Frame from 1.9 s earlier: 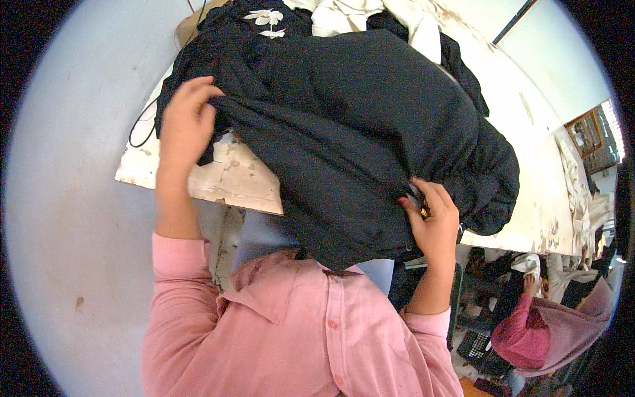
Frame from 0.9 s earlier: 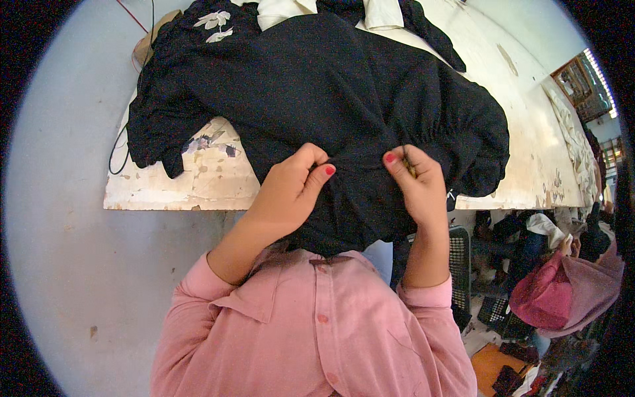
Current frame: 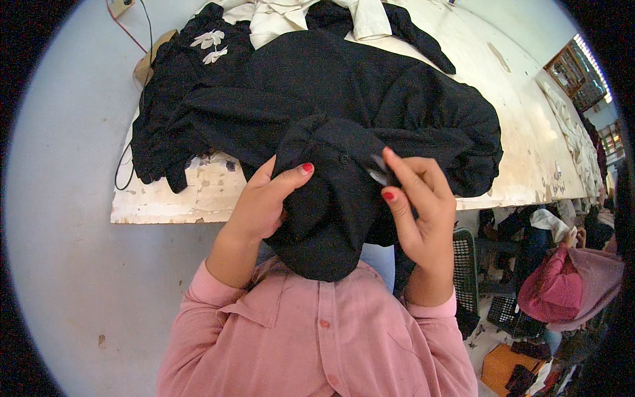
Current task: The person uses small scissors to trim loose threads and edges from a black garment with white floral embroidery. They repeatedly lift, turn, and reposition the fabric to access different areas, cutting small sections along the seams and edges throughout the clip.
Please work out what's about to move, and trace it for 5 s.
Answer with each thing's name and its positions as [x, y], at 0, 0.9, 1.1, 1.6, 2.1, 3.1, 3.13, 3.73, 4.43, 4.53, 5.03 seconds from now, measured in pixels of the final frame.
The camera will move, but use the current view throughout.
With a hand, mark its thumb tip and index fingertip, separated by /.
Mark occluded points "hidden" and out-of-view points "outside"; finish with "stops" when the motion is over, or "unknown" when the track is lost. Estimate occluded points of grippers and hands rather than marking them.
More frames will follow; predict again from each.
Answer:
black embroidered garment with buttons and label: [342, 134] [342, 139] [346, 139] [348, 130] [346, 132] [345, 138] [345, 137] [343, 138] [353, 133] [355, 132] [324, 132]
small yellow-handled thread scissors: [383, 173] [436, 183] [393, 204] [389, 198] [387, 199] [393, 203] [393, 204] [446, 185] [454, 186] [449, 189] [442, 163]
left hand: [309, 164]/[317, 148] [290, 165]/[305, 149] [292, 163]/[307, 148] [343, 184]/[344, 164] [348, 190]/[350, 170] [331, 176]/[331, 175] [325, 172]/[327, 173] [307, 180]/[283, 162] [312, 162]/[308, 157] [345, 200]/[321, 138] [181, 85]/[188, 76]
right hand: [387, 186]/[390, 151] [412, 179]/[424, 165] [370, 194]/[392, 174] [362, 190]/[389, 169] [359, 192]/[390, 170] [363, 196]/[395, 166] [363, 196]/[395, 166] [431, 166]/[432, 143] [440, 169]/[443, 146] [421, 184]/[422, 156] [436, 165]/[440, 135]

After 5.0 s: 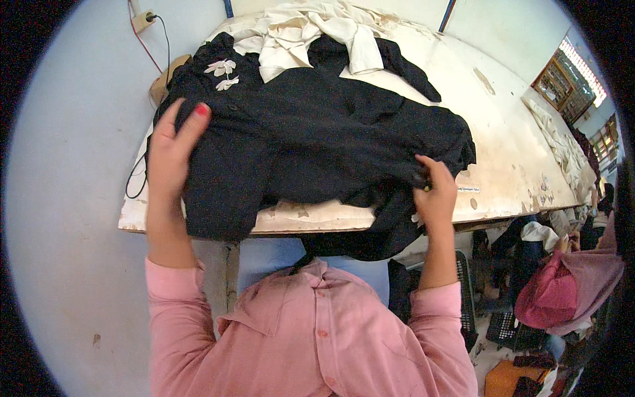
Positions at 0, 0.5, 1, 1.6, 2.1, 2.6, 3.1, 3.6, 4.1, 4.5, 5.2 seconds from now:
black embroidered garment with buttons and label: [322, 154] [328, 140] [349, 160] [346, 150] [340, 151] [333, 153] [318, 133] [299, 125] [298, 121] [293, 109] [301, 126]
small yellow-handled thread scissors: [427, 181] [445, 156] [461, 134] [442, 144] [439, 152] [442, 152] [425, 135] [313, 127] [304, 128] [318, 112] [349, 102]
left hand: [207, 105]/[210, 99] [187, 75]/[199, 58] [280, 104]/[275, 95] [289, 109]/[293, 120] [281, 136]/[287, 141] [290, 143]/[294, 146] [310, 134]/[308, 131] [303, 133]/[285, 131] [301, 140]/[289, 134] [303, 150]/[303, 135] [267, 123]/[269, 124]
right hand: [422, 183]/[424, 155] [496, 133]/[491, 113] [445, 144]/[445, 134] [434, 144]/[437, 134] [432, 152]/[434, 142] [436, 153]/[438, 143] [409, 144]/[405, 124] [324, 135]/[310, 104] [315, 138]/[301, 111] [319, 106]/[316, 95] [315, 119]/[311, 102]

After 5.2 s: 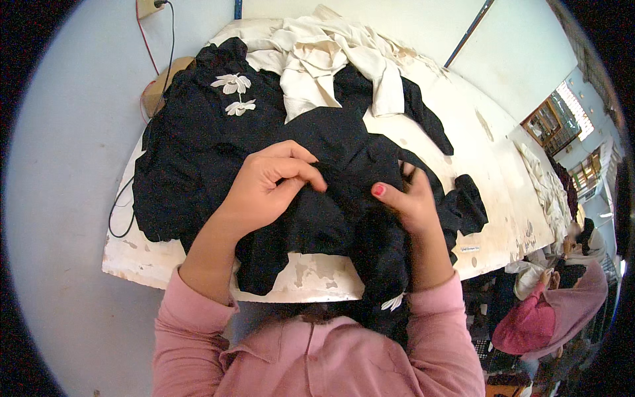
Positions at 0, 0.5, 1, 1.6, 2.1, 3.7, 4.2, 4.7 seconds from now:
black embroidered garment with buttons and label: [347, 198] [347, 203] [340, 216] [342, 204] [406, 242] [432, 344] [413, 344] [413, 344]
black garment with white floral embroidery: [233, 124] [233, 124] [233, 124] [233, 124] [233, 124] [305, 202] [315, 194] [330, 205]
small yellow-handled thread scissors: [406, 182] [377, 201] [345, 187] [424, 204] [445, 258] hidden [488, 288] [527, 255]
left hand: [302, 184]/[307, 188] [331, 190]/[319, 184] [336, 199]/[329, 187] [306, 154]/[296, 154] [401, 237]/[407, 201] [246, 155]/[238, 128] [378, 226]/[395, 198] [267, 223]/[271, 176]
right hand: [367, 197]/[357, 167] [359, 224]/[366, 168] [352, 197]/[351, 170] [392, 229]/[425, 184] [408, 275]/[440, 238] [459, 356]/[457, 361] [482, 287]/[491, 284] [410, 264]/[417, 234]

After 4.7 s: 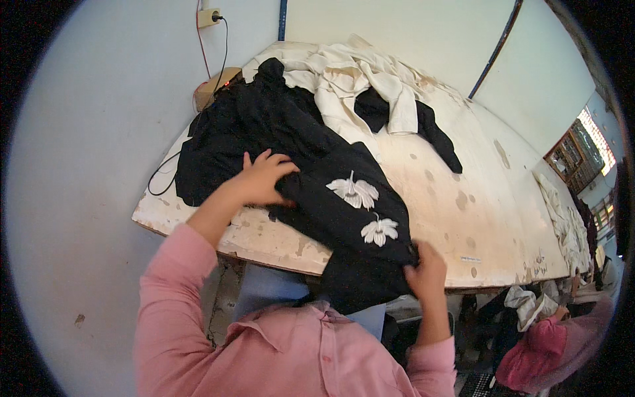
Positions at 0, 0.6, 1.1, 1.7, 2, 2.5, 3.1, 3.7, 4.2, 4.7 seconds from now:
black garment with white floral embroidery: [342, 198] [400, 175] [372, 145] [379, 175] [353, 216] [361, 186] [356, 141] [330, 198] [338, 205] [355, 200]
small yellow-handled thread scissors: [529, 270] [581, 180] [547, 199] [508, 216] [494, 222] [477, 196] [583, 201] [438, 224] [351, 246] [379, 236]
left hand: [288, 205]/[298, 169] [348, 90]/[354, 46] [243, 13]/[246, 18] [248, 108]/[238, 91] [257, 171]/[266, 154] [244, 98]/[262, 87] [96, 43]/[126, 20] [225, 203]/[212, 178] [297, 193]/[291, 170] [340, 251]/[326, 214]
right hand: [410, 266]/[419, 238] [559, 195]/[560, 169] [553, 181]/[552, 166] [518, 215]/[515, 208] [480, 237]/[481, 221] [463, 189]/[465, 189] [565, 188]/[567, 174] [423, 214]/[432, 198] [319, 230]/[347, 201] [349, 229]/[361, 211]

